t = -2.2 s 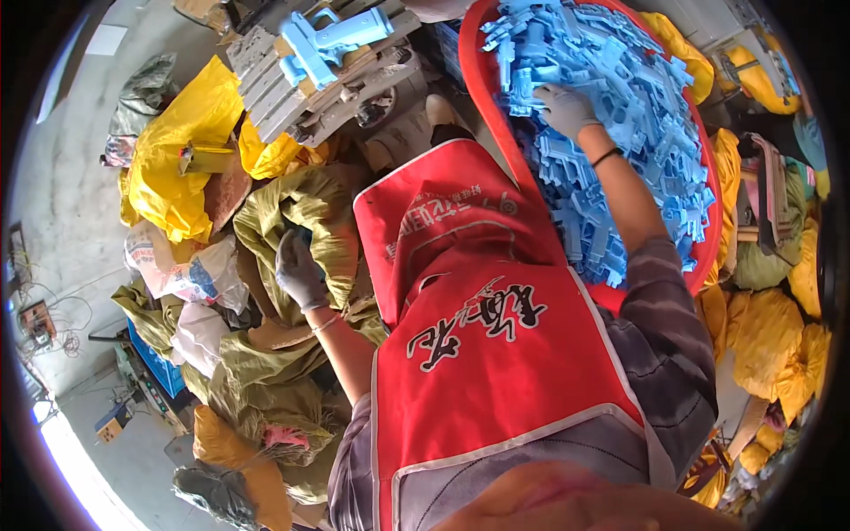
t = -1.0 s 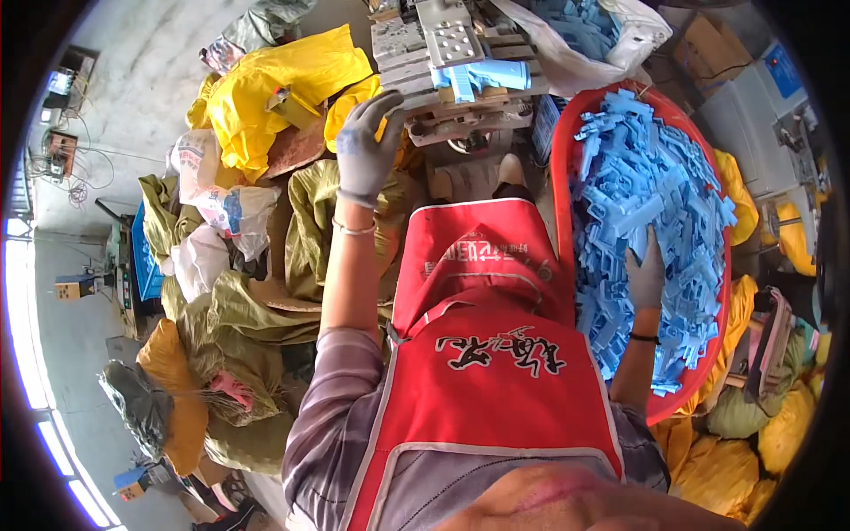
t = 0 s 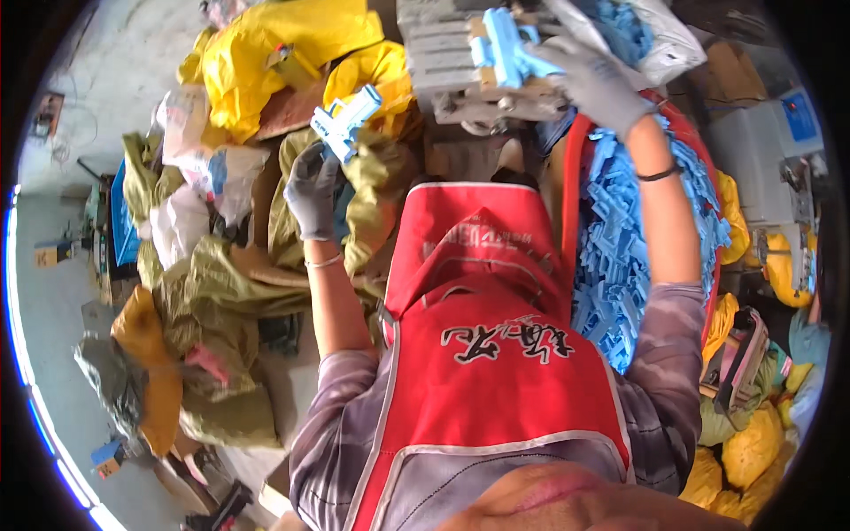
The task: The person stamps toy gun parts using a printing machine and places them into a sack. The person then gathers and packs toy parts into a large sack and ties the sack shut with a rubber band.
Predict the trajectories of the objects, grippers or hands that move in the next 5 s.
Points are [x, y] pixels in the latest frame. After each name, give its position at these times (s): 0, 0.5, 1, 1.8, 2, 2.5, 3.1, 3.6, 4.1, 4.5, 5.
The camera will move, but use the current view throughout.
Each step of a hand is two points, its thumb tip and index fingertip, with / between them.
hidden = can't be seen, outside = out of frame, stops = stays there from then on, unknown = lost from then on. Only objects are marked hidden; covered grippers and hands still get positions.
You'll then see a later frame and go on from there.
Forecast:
light blue toy gun part: [513, 53] [523, 59] [523, 59] [523, 59] [523, 59] [471, 32] [332, 165] hidden hidden hidden hidden
light blue toy gun part: hidden hidden hidden [653, 211] [638, 189] [590, 68] [534, 59] stops
left hand: [333, 155]/[320, 145] [319, 204]/[309, 198] [369, 181]/[366, 174] [408, 98]/[404, 82] [470, 70]/[467, 37] [438, 59]/[422, 36] [320, 193]/[310, 187] [360, 179]/[358, 171] [358, 186]/[358, 179] [372, 179]/[372, 172] [374, 166]/[376, 157]
right hand: [559, 76]/[536, 46] [649, 186]/[653, 173] [612, 240]/[624, 217] [651, 239]/[665, 224] [637, 226]/[646, 204] [609, 110]/[610, 88] [630, 127]/[632, 108] [615, 233]/[623, 222] [618, 225]/[631, 215] [602, 248]/[610, 231] [621, 252]/[637, 240]

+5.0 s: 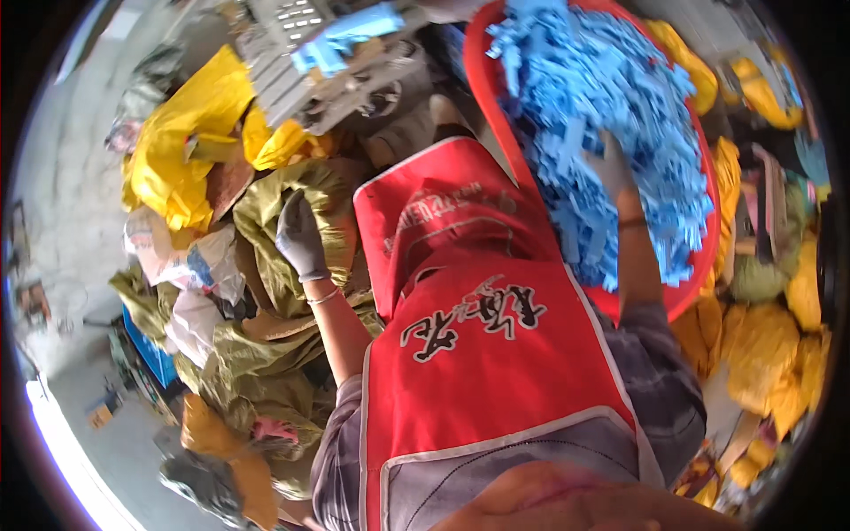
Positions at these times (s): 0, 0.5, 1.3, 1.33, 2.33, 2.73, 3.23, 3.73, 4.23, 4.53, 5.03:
light blue toy gun part: [339, 40] [339, 40] [255, 204] [257, 209] hidden hidden hidden hidden hidden hidden hidden
light blue toy gun part: [574, 149] [579, 148] [346, 35] [344, 35] [343, 35] [343, 35] [343, 35] [274, 119] [262, 216] [298, 243] hidden
light blue toy gun part: hidden hidden hidden hidden hidden [599, 131] [558, 86] [352, 23] [341, 34] stops
left hand: [302, 202]/[300, 194] [311, 82]/[291, 60] [267, 228]/[258, 223] [268, 236]/[259, 231] [304, 224]/[303, 218] [301, 199]/[298, 191] [316, 69]/[298, 48] [272, 160]/[254, 155] [269, 248]/[258, 247] [282, 247]/[274, 245] [307, 224]/[304, 217]
right hand: [585, 151]/[596, 132] [594, 171]/[600, 142] [397, 38]/[369, 14] [403, 37]/[376, 7] [590, 140]/[588, 115] [608, 160]/[613, 142] [590, 116]/[592, 95] [405, 27]/[391, 5] [467, 17]/outside [582, 124]/[583, 110] [563, 129]/[571, 110]

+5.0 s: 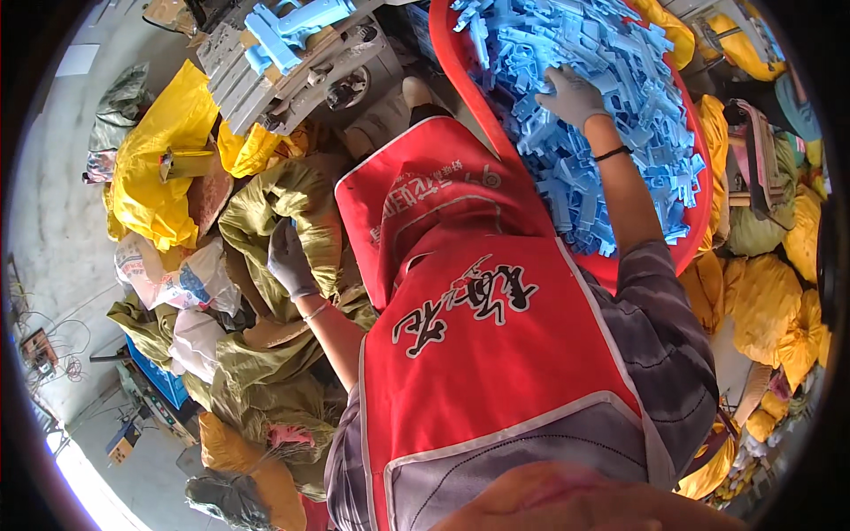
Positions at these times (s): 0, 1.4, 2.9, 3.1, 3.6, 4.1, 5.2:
light blue toy gun part: hidden [518, 6] [291, 31] [291, 31] [291, 31] [291, 31] [250, 214]
light blue toy gun part: hidden hidden hidden hidden hidden [534, 96] [294, 19]
left hand: [289, 227]/[286, 221] [271, 60]/[248, 45] [291, 226]/[285, 220] [294, 216]/[289, 210] [293, 209]/[286, 202] [255, 106]/[238, 92] [269, 229]/[254, 231]
right hand: [539, 94]/[545, 74] [557, 45]/[554, 27] [602, 95]/[599, 86] [587, 92]/[574, 77] [594, 101]/[573, 76] [548, 123]/[540, 94] [338, 6]/outside

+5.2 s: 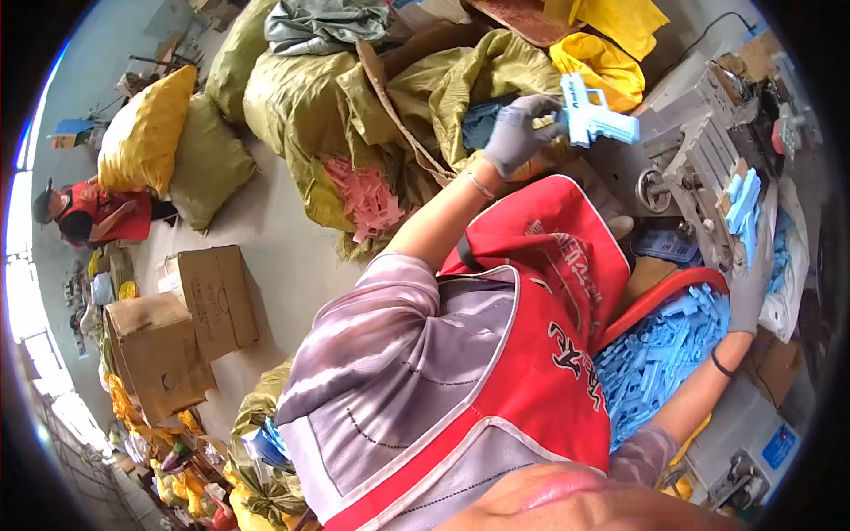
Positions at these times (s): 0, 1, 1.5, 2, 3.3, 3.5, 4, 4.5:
light blue toy gun part: [744, 210] [739, 207] [737, 205] [737, 205] [737, 205] [747, 195] [600, 79] hidden
light blue toy gun part: hidden hidden hidden hidden [636, 356] [699, 353] [732, 197] hidden
left hand: [563, 127]/[557, 107] [542, 157]/[544, 148] [565, 166]/[568, 160] [584, 175]/[589, 170] [719, 187]/[733, 170] [722, 176]/[733, 156] [564, 86]/[563, 70] [482, 91]/[477, 83]
right hand: [742, 242]/[762, 220] [623, 417]/[631, 416] [619, 402]/[623, 399] [639, 401]/[644, 393] [620, 375]/[639, 368] [678, 370]/[698, 367] [730, 240]/[747, 216] [684, 373]/[696, 368]

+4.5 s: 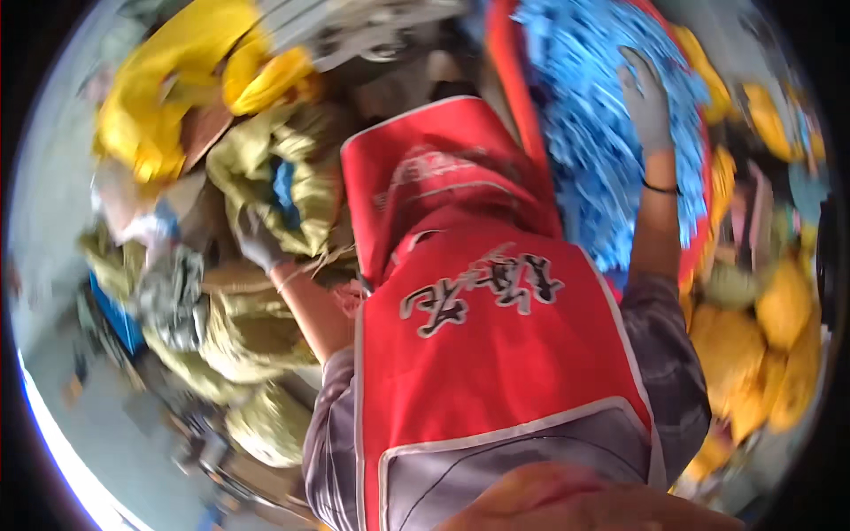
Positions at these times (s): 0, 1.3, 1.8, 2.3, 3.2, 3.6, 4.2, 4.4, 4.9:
light blue toy gun part: hidden outside outside outside [249, 138] [246, 166] [272, 191] [273, 189] [282, 192]
light blue toy gun part: hidden hidden [587, 132] [606, 91] outside outside outside [262, 23] [254, 63]
left hand: [250, 207]/[244, 206] [298, 143]/[295, 135] [284, 55]/[278, 40] outside [248, 181]/[238, 172] [252, 198]/[245, 194] [276, 210]/[270, 212] [279, 206]/[272, 209] [291, 201]/[288, 199]
right hand: [620, 71]/[622, 53] [591, 191]/[579, 177] [624, 168]/[616, 150] [641, 136]/[637, 124] outside outside [219, 52]/[184, 30] [217, 48]/[178, 22] [483, 168]/[474, 156]

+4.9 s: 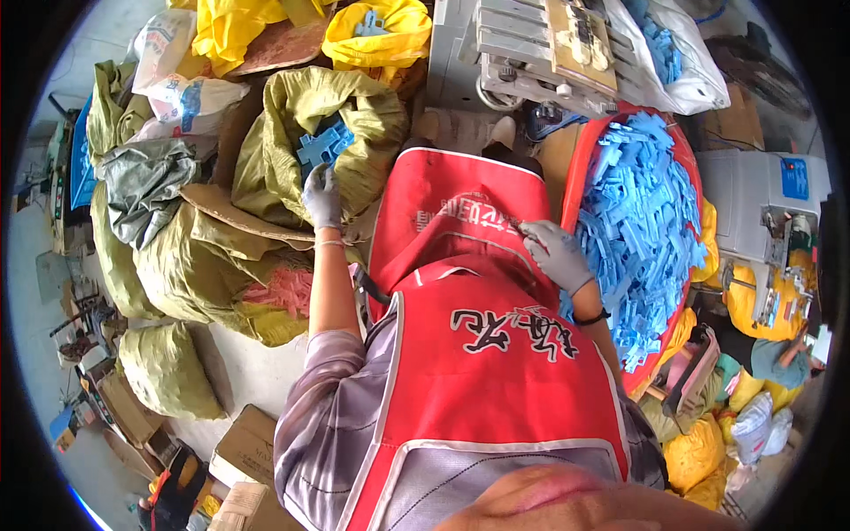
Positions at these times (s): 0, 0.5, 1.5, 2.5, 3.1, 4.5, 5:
left hand: [327, 169]/[323, 165] [355, 271]/[350, 265] [390, 301]/[388, 303] [411, 323]/[415, 324] [414, 360]/[426, 360] [345, 441]/[352, 439] [224, 411]/[226, 408]
right hand: [528, 240]/[525, 226] [505, 234]/[496, 220] [479, 209]/[468, 201] [462, 211]/[457, 202] [426, 232]/[425, 228] [331, 343]/[344, 339] [336, 361]/[340, 361]

